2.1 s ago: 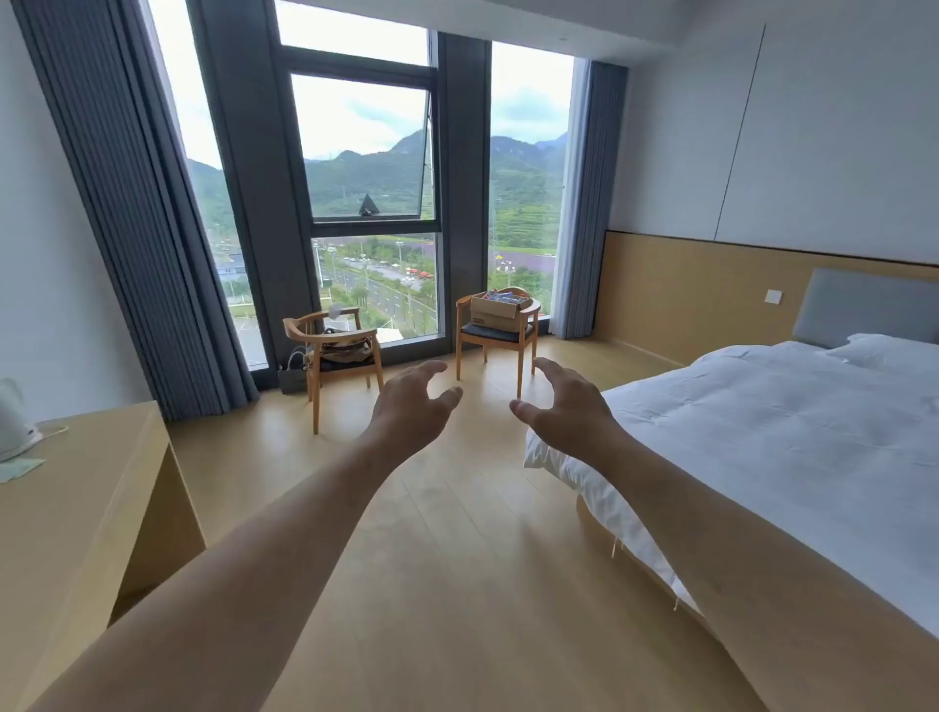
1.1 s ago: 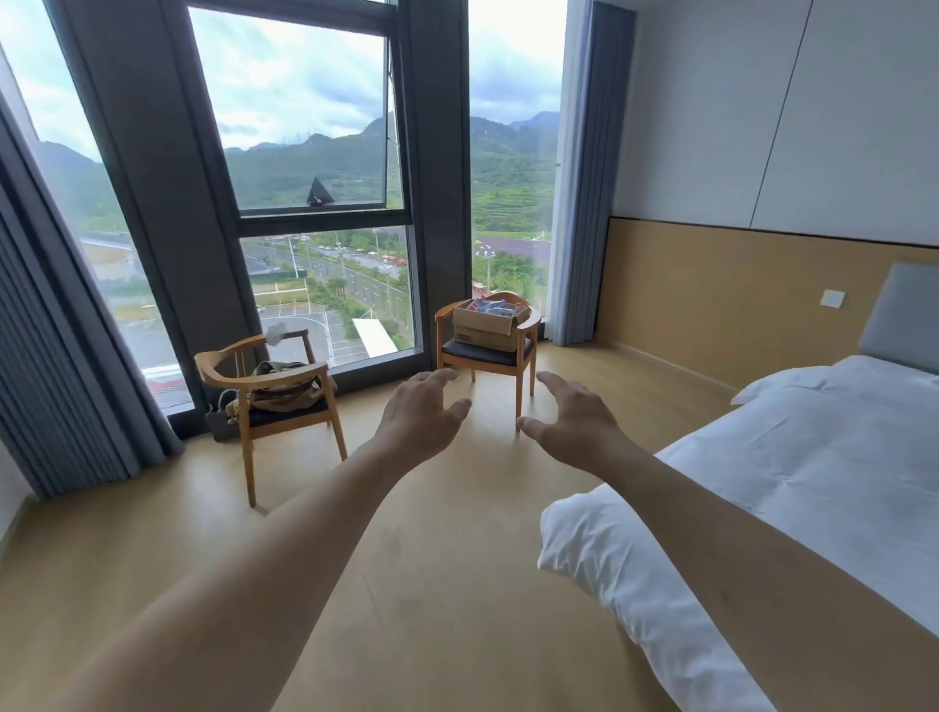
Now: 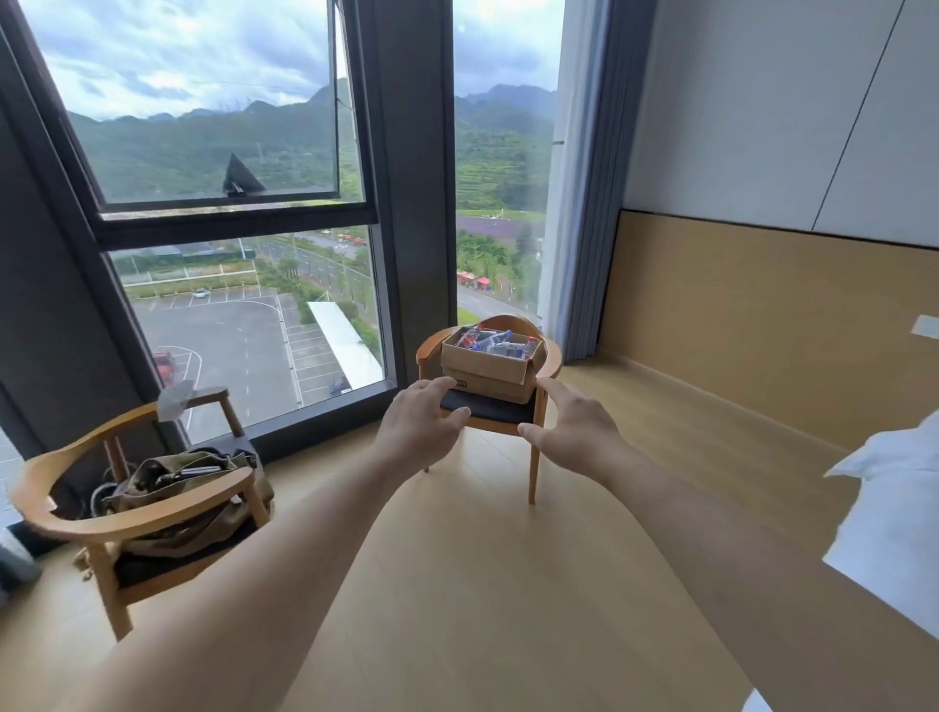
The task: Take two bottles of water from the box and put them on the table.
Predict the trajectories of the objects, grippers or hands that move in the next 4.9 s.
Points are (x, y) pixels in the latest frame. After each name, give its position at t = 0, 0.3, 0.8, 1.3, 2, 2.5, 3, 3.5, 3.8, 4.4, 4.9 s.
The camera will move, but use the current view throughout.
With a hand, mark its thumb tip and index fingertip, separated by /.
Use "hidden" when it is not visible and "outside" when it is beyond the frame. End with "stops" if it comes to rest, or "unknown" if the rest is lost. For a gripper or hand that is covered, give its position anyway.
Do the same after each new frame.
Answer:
red-capped water bottle with red label: hidden hidden hidden hidden (477, 321) (477, 321) (475, 334) (471, 319) (467, 304) (412, 274) (305, 306)
slim blue-capped water bottle: hidden hidden hidden (493, 342) (493, 342) (493, 342) (494, 342) (489, 331) (487, 311) (432, 276) (324, 302)
left hand: (468, 407)/(452, 377) (462, 345)/(452, 327) (465, 282)/(459, 271) (465, 275)/(463, 269) (483, 304)/(481, 303) (475, 324)/(473, 325) (473, 342)/(471, 336) (473, 325)/(473, 321) (471, 309)/(468, 303) (416, 277)/(407, 271) (311, 306)/(287, 300)
right hand: (519, 422)/(539, 377) (489, 360)/(504, 327) (480, 295)/(490, 276) (479, 283)/(490, 271) (495, 313)/(505, 309) (489, 330)/(502, 338) (485, 338)/(505, 343) (483, 328)/(495, 330) (480, 311)/(490, 310) (426, 277)/(431, 271) (322, 306)/(319, 296)

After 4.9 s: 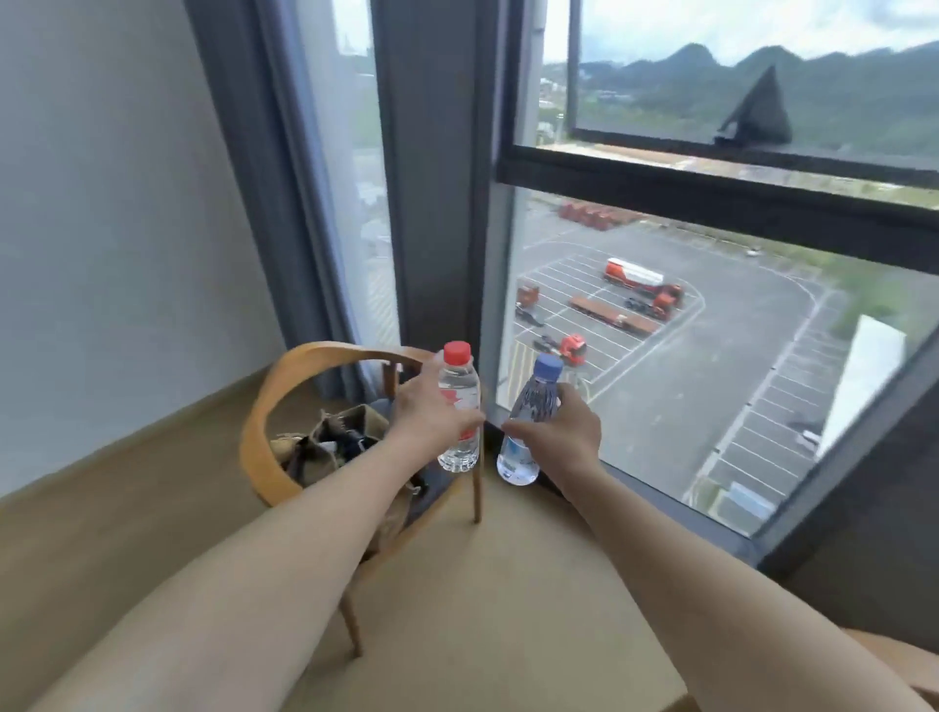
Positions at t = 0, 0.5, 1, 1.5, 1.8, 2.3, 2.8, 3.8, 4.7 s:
red-capped water bottle with red label: (458, 407) outside outside outside outside outside outside outside outside
slim blue-capped water bottle: (530, 418) (77, 441) outside outside outside outside outside outside outside
left hand: (481, 412)/(457, 371) (9, 462)/outside outside outside outside outside outside outside outside
right hand: (504, 426)/(532, 399) (32, 460)/(78, 423) outside outside outside outside outside outside outside

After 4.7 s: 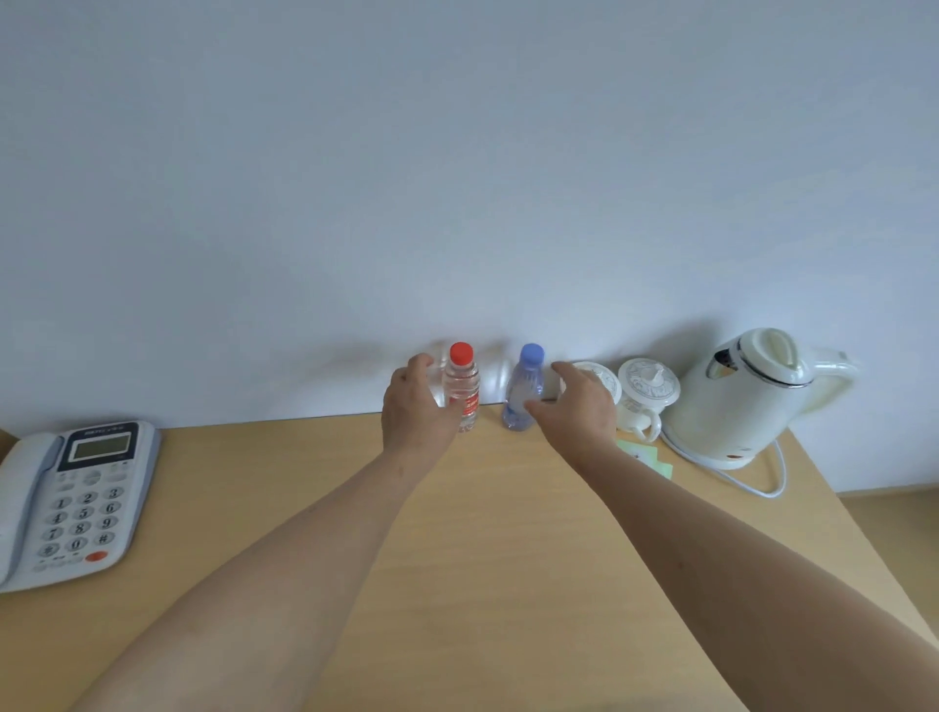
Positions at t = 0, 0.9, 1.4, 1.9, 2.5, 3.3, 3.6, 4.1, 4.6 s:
left hand: (461, 400)/(432, 363) outside unknown
right hand: (534, 399)/(553, 371) outside unknown

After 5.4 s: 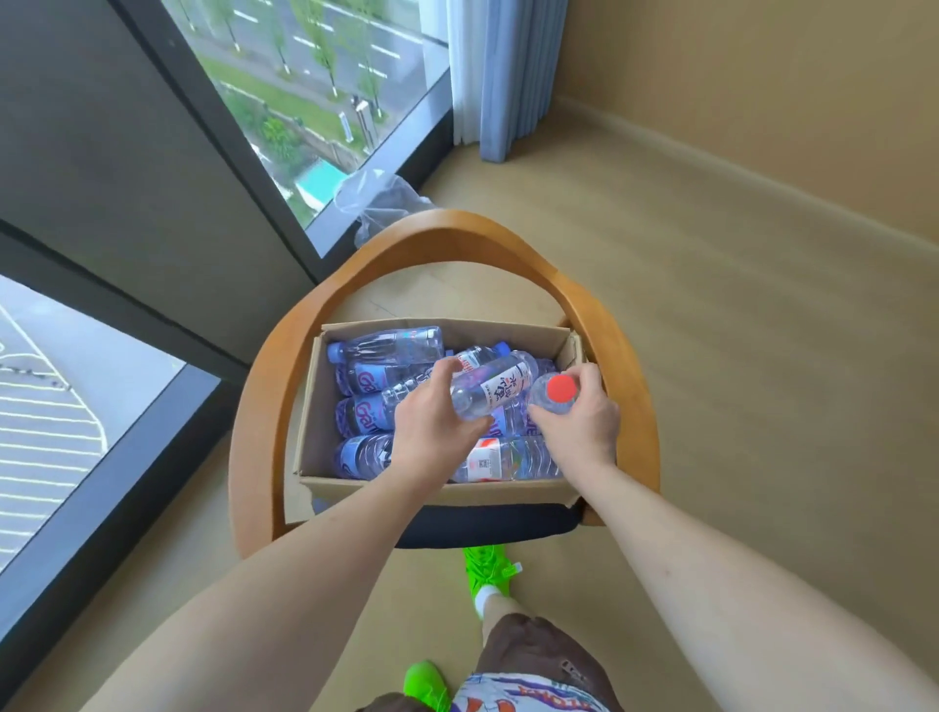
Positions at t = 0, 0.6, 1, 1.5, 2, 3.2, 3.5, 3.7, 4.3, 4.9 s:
white-capped water bottle with white label: (493, 386) (349, 522) outside hidden hidden hidden hidden hidden hidden hidden
red-capped water bottle with red label: (552, 398) (491, 521) outside hidden hidden hidden hidden hidden hidden hidden
left hand: (489, 412)/(459, 367) (373, 547)/(309, 493) outside unknown
right hand: (526, 406)/(558, 385) (437, 527)/(503, 454) outside unknown

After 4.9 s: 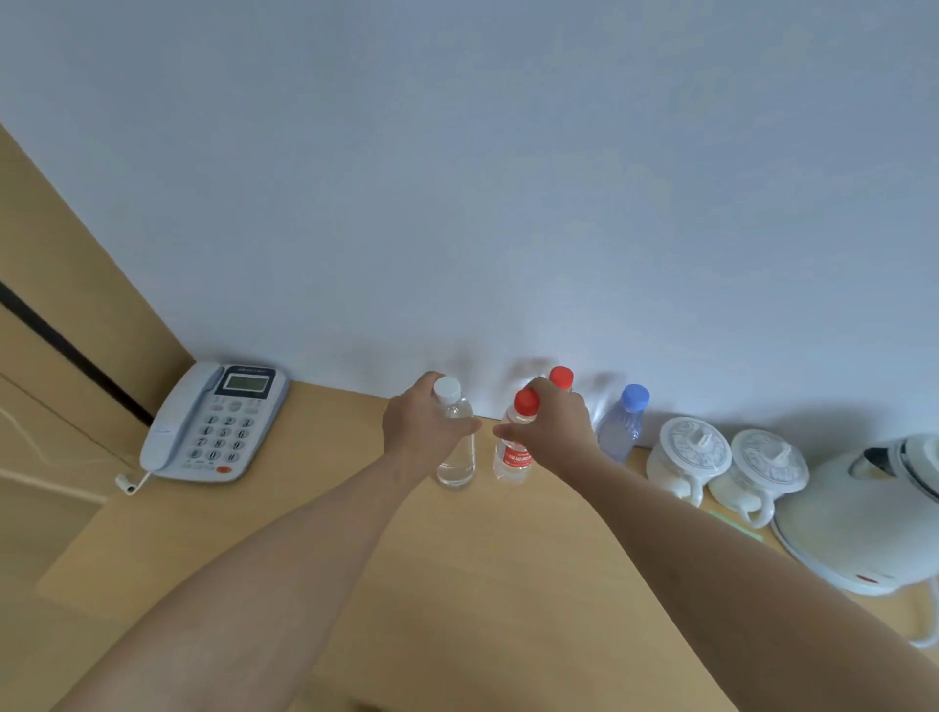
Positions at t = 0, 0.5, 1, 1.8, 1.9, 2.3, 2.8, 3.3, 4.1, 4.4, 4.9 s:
slim blue-capped water bottle: (621, 423) (621, 423) (621, 423) (612, 437) (613, 433) (629, 435) (646, 422) stops
white-capped water bottle with white label: (453, 433) (438, 391) (441, 394) (457, 398) (459, 397) (465, 394) (461, 394) (454, 396) (466, 384) (467, 396) (467, 396)
red-capped water bottle with red label: (516, 436) (503, 413) (508, 405) stops
left hand: (483, 421)/(455, 392) (473, 385)/(451, 355) (477, 390)/(456, 358) (494, 397)/(469, 364) (495, 394)/(471, 363) (495, 387)/(474, 362) (496, 387)/(474, 359) (465, 407)/(464, 355) (483, 379)/(478, 345) (493, 363)/(489, 327) (635, 474)/(645, 437)
right hand: (494, 429)/(526, 411) (494, 384)/(517, 380) (497, 386)/(528, 366) (633, 402)/(629, 400) (640, 404)/(635, 405) (661, 405)/(656, 407) (603, 356)/(616, 366) (534, 351)/(544, 346) (535, 350)/(540, 345) (551, 364)/(556, 358) (713, 572)/(737, 553)

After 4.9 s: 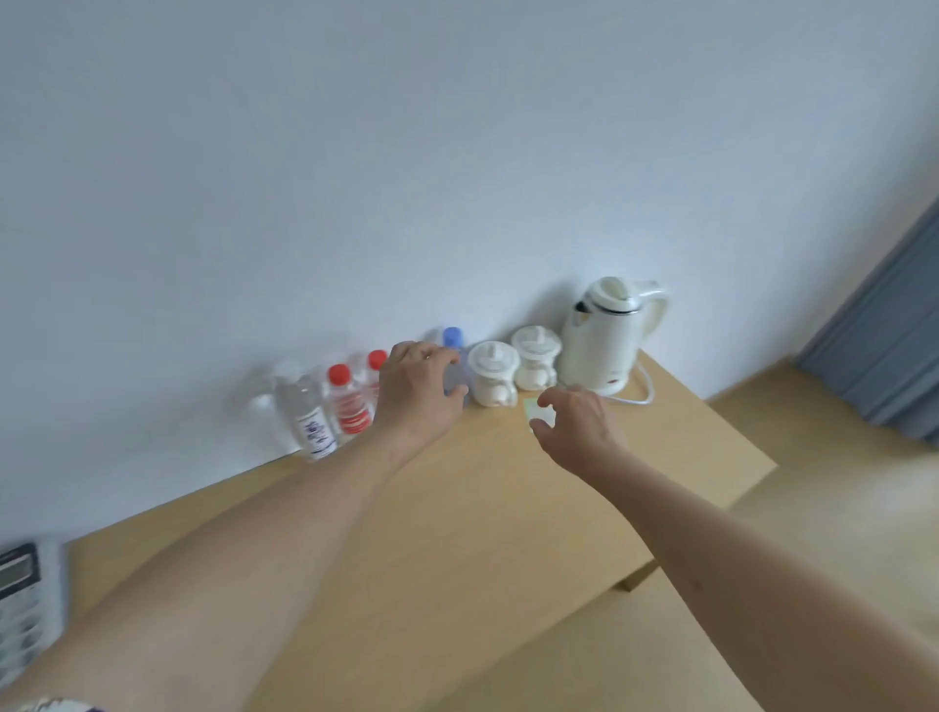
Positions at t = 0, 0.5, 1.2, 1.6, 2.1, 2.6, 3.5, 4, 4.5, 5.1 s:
left hand: (460, 389)/(452, 362) outside outside unknown
right hand: (534, 419)/(540, 400) outside outside unknown

